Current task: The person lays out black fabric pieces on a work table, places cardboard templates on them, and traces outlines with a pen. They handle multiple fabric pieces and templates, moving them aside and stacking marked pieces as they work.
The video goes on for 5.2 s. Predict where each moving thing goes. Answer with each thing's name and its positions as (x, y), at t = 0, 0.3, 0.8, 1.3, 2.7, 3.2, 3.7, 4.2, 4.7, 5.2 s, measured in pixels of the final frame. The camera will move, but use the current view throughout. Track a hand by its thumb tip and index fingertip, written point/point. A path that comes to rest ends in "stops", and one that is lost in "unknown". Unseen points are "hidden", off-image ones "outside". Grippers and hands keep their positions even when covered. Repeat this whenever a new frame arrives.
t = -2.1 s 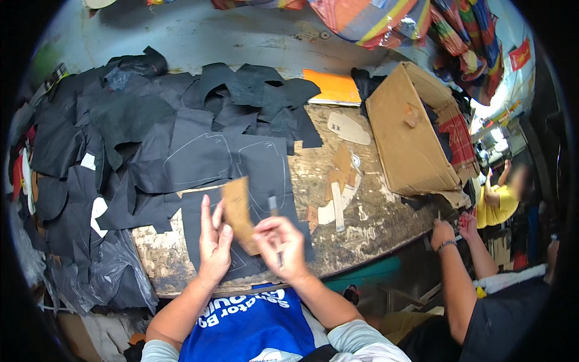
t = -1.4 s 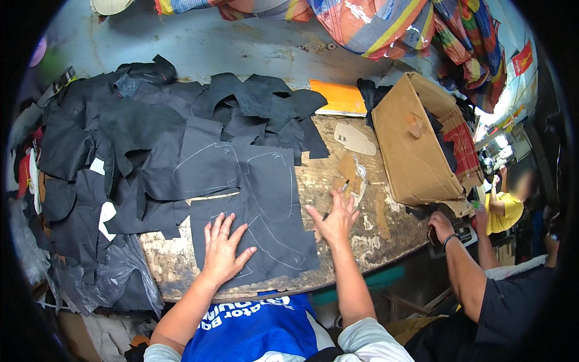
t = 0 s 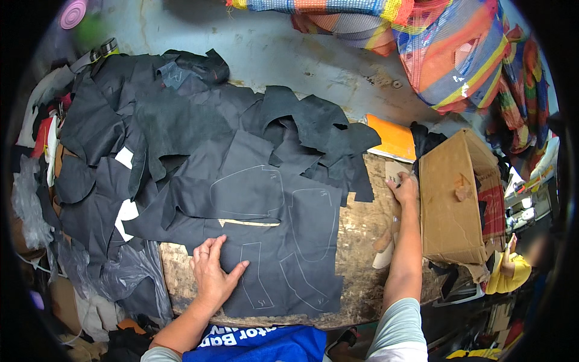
pen: (402, 180) (400, 174) (435, 191) (455, 184) (415, 286) (388, 274) (348, 255) (362, 248) (364, 249) (378, 261)
large black fabric with several traced outlines: (289, 231) (287, 231) (282, 225) (283, 225) (281, 224) (280, 227) (296, 238) (305, 245) (310, 247) (313, 249)
brown curved cardboard template: (407, 266) (407, 266) (407, 266) (407, 266) (415, 269) (391, 164) stops
wide rounded cardboard template: (396, 171) (402, 165) (383, 198) (430, 192) (400, 165) stops
left hand: (245, 265)/(223, 239) (243, 267)/(225, 235) (229, 253)/(211, 222) (228, 252)/(213, 224) (219, 256)/(214, 228) (225, 257)/(217, 230) (236, 259)/(230, 236) (222, 199)/(203, 167) (207, 209)/(206, 190) (244, 262)/(243, 214)
right hand: (390, 179)/(400, 176) (396, 174)/(399, 173) (427, 185)/(421, 180) (453, 181)/(450, 176) (401, 285)/(413, 283) (364, 194)/(375, 197) (347, 237)/(346, 236) (355, 244)/(357, 237) (341, 246)/(364, 236) (360, 273)/(365, 252)

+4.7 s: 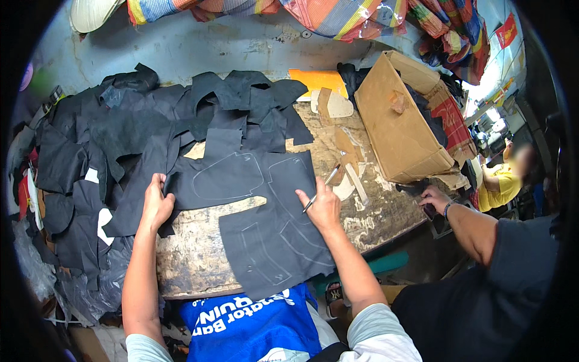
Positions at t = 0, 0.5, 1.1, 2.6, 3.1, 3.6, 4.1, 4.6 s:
pen: (321, 188) (336, 194) (463, 264) (365, 160) (343, 163) (319, 166) (249, 146) (234, 218)
large black fabric with several traced outlines: (271, 204) (276, 206) (351, 271) (210, 260) (344, 183) (379, 207) stops
left hand: (169, 196)/(163, 180) (210, 231)/(193, 185) (314, 290)/(345, 258) (180, 284)/(169, 261) (326, 168)/(332, 120) (258, 159)/(246, 126) (163, 182)/(138, 174) (125, 184)/(128, 169)
right hand: (298, 192)/(318, 176) (324, 212)/(319, 188) (362, 301)/(406, 270) (341, 171)/(357, 151) (290, 173)/(309, 164) (296, 171)/(313, 157) (223, 159)/(233, 151) (214, 224)/(204, 194)

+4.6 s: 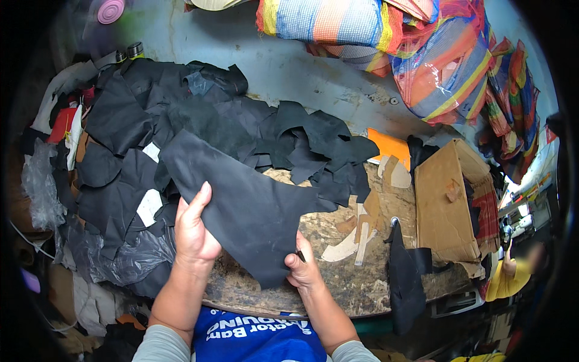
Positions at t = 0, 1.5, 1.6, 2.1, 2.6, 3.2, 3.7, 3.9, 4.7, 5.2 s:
pen: (299, 255) (310, 262) (309, 261) (309, 265) (360, 290) (380, 318) (399, 347) (404, 278) (267, 263) (398, 279)
small tapered black fabric piece: (244, 210) (255, 249) (255, 248) (260, 256) (295, 262) stops
left hand: (204, 185)/(209, 171) (213, 262)/(201, 242) (208, 263)/(190, 241) (243, 284)/(242, 266) (270, 304)/(267, 279) (265, 302)/(260, 278) (263, 302)/(258, 276) (262, 302)/(259, 275) (265, 302)/(260, 281) (269, 304)/(265, 278)
right hand: (282, 255)/(275, 222) (298, 265)/(302, 249) (297, 265)/(302, 249) (296, 271)/(304, 252) (344, 290)/(340, 282) outside outside (373, 298)/(384, 277) (253, 269)/(255, 255) (369, 280)/(399, 267)

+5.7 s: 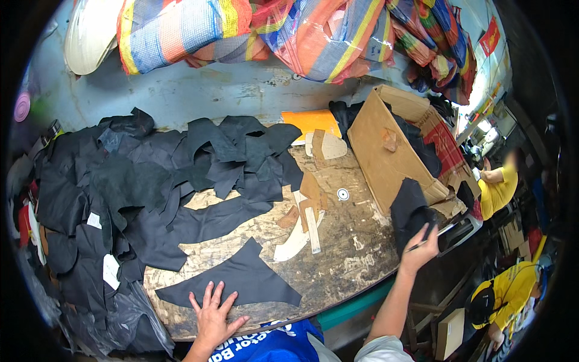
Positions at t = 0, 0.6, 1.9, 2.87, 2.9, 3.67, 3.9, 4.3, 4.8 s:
pen: (420, 244) (421, 173) (389, 227) (390, 225) (390, 226) (428, 178) (430, 175) (429, 182) (285, 263)
large black fabric with several traced outlines: (412, 215) (359, 238) stops
cardboard box of black fabric: (407, 149) (409, 150) (392, 143) (398, 146) (398, 146) (389, 145) stops
left hand: (250, 320)/(235, 298) (250, 320)/(234, 299) (377, 212)/(393, 190) (386, 208)/(382, 205) (391, 206)/(385, 203) outside unknown
right hand: (427, 226)/(432, 218) (406, 180)/(414, 175) (371, 229)/(376, 217) (374, 229)/(374, 221) (375, 228)/(375, 220) (413, 177)/(420, 167) (413, 176)/(421, 164) (415, 175)/(428, 164) (256, 283)/(272, 260)

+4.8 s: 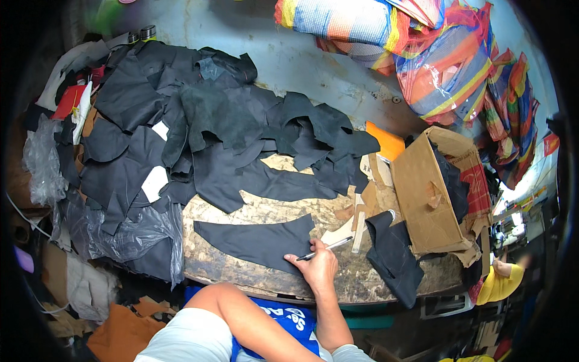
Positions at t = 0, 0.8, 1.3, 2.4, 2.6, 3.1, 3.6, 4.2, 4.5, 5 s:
pen: (324, 249) (378, 249) (343, 243) (346, 265) (373, 263) (335, 253) (296, 241) (363, 238) (280, 240) (288, 236)
white and tan curved cardboard template: (338, 233) (338, 233) (338, 233) (280, 254) (279, 253) (277, 254) (274, 255) (283, 256) stops
narrow pale cardboard strip: (358, 232) (363, 229) (358, 211) (358, 211) (358, 211) (358, 211) (358, 211) hidden hidden hidden
left hand: outside (277, 281)/(284, 260) (283, 274)/(288, 254) (291, 305)/(296, 274) (291, 308)/(292, 271) unknown
right hand: (289, 256)/(313, 242) (362, 241)/(370, 238) (318, 245)/(331, 234) (354, 255)/(352, 248) (382, 256)/(371, 250) (332, 246)/(327, 246) (281, 241)/(288, 228) (366, 231)/(359, 231) (258, 245)/(260, 244) (270, 234)/(272, 235)

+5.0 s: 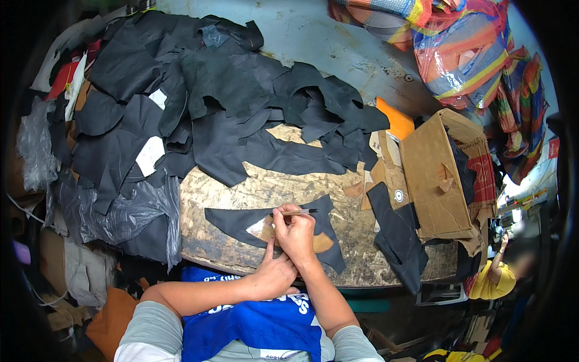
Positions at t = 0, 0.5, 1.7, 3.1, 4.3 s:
pen: (294, 213) (304, 222) (355, 245) (325, 260) (337, 259)
white and tan curved cardboard template: (285, 235) (282, 233) (301, 236) (251, 206) (250, 198)
left hand: (296, 292)/(301, 260) (291, 291)/(299, 256) (321, 257)/(313, 232) (239, 214)/(227, 198) (240, 206)/(224, 193)
right hand: (275, 211)/(277, 212) (288, 219)/(291, 218) (341, 240)/(342, 242) (308, 250)/(310, 248) (319, 248)/(318, 248)

